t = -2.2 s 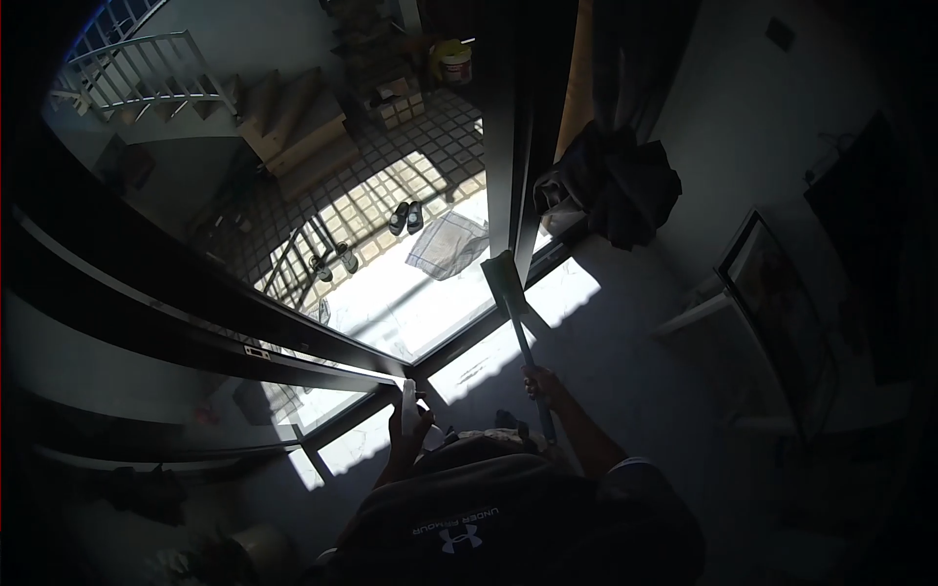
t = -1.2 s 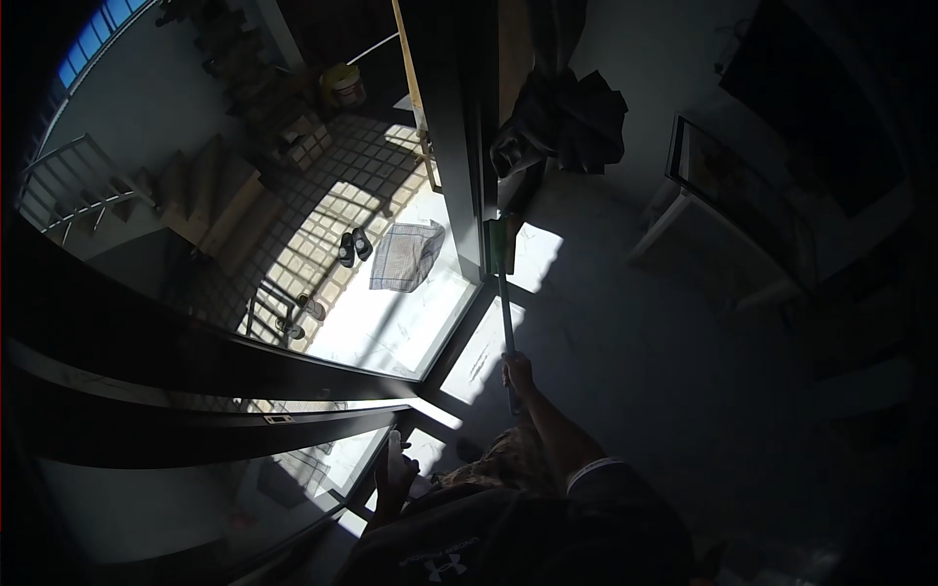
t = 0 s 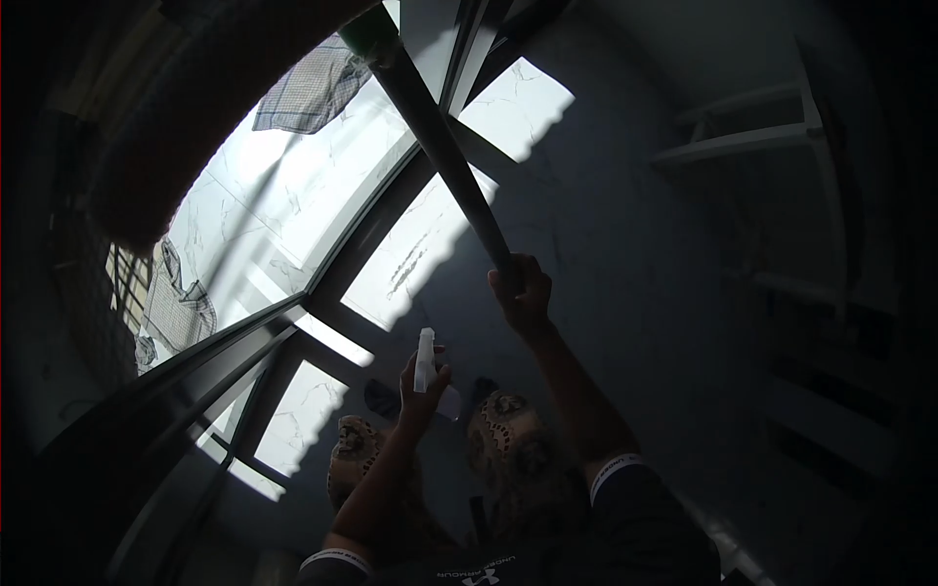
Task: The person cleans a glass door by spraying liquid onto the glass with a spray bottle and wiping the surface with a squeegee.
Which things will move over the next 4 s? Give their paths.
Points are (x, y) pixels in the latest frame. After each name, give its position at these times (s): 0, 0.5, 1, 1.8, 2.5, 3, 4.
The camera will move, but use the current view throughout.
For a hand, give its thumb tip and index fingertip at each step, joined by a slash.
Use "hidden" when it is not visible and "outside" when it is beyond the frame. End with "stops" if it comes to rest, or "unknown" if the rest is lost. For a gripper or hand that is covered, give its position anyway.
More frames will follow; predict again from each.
long-handled green squeegee with sponge: (428, 125) (443, 72) (415, 151) (427, 204) (463, 136) (448, 83) (444, 206)
clear spray bottle with white trigger head: (431, 375) (406, 331) (408, 370) (386, 400) (385, 393) (392, 399) (396, 398)
left hand: (449, 370)/(441, 352) (426, 330)/(415, 311) (426, 363)/(406, 336) (405, 386)/(387, 368) (396, 389)/(359, 357) (408, 394)/(371, 358) (408, 393)/(370, 359)
right hand: (492, 272)/(504, 260) (460, 215)/(471, 203) (462, 245)/(467, 233) (471, 269)/(476, 268) (504, 246)/(510, 233) (494, 207)/(494, 196) (485, 261)/(491, 261)

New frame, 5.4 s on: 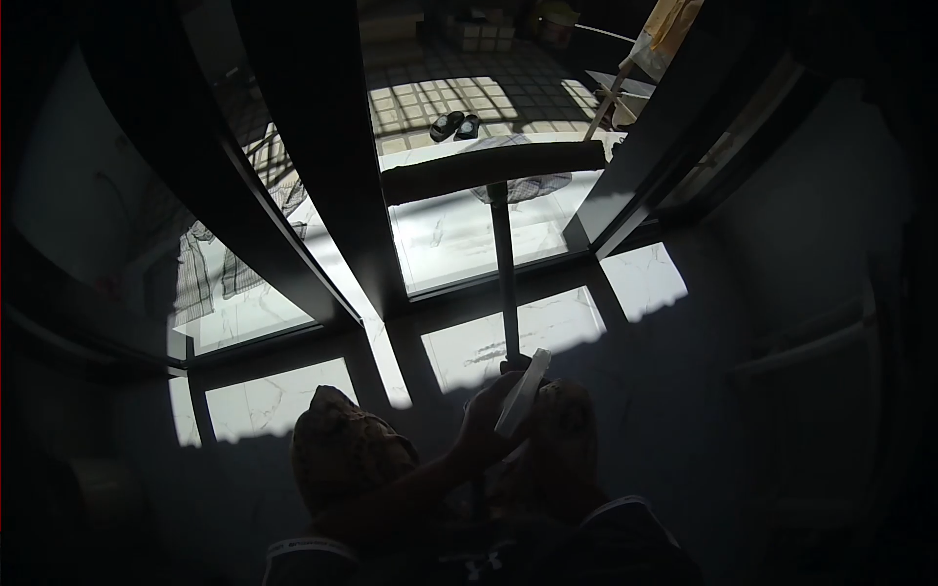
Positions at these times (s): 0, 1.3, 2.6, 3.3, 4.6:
long-handled green squeegee with sponge: (503, 242) (475, 341) (613, 204) (556, 323) (621, 277)
clear spray bottle with white trigger head: (514, 400) (548, 387) (515, 393) (521, 390) (528, 392)
left hand: (539, 410)/(532, 381) (565, 403)/(560, 372) (532, 402)/(523, 350) (550, 397)/(546, 371) (554, 398)/(548, 374)
right hand: (511, 388)/(520, 374) (488, 441)/(489, 433) (600, 314)/(603, 314) (576, 385)/(580, 392) (609, 350)/(602, 361)

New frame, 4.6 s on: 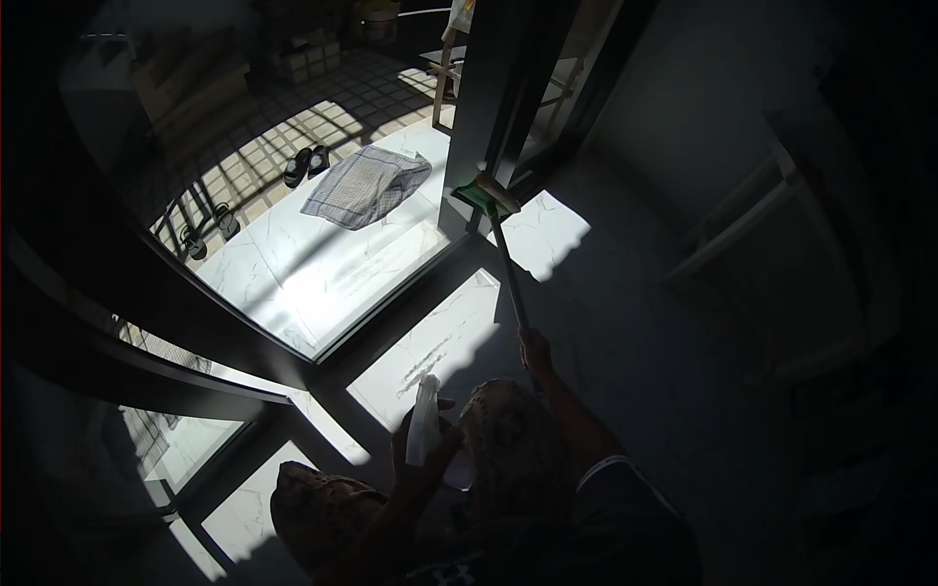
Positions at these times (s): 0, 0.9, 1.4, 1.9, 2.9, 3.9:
long-handled green squeegee with sponge: (504, 252) (752, 308) (563, 516) (481, 518) (568, 180) (532, 167)
clear spray bottle with white trigger head: (432, 432) (439, 425) (417, 428) (404, 422) (419, 440) (417, 443)
left hand: (461, 428)/(446, 404) (468, 425)/(442, 386) (482, 425)/(470, 400) (470, 430)/(457, 404) (448, 432)/(423, 395) (443, 447)/(410, 395)
right hand: (522, 328)/(521, 341) (666, 348)/(637, 369) (777, 482)/(747, 485) (764, 525)/(740, 525) (502, 308)/(508, 325) (498, 263)/(502, 279)

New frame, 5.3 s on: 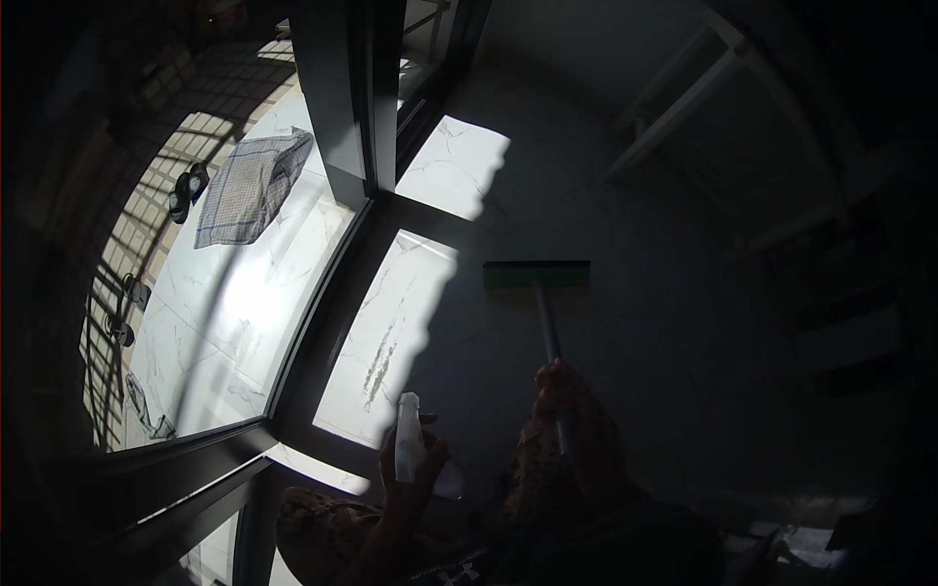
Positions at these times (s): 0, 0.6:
long-handled green squeegee with sponge: (547, 319) (563, 306)
right hand: (558, 364)/(556, 372) (588, 369)/(576, 368)

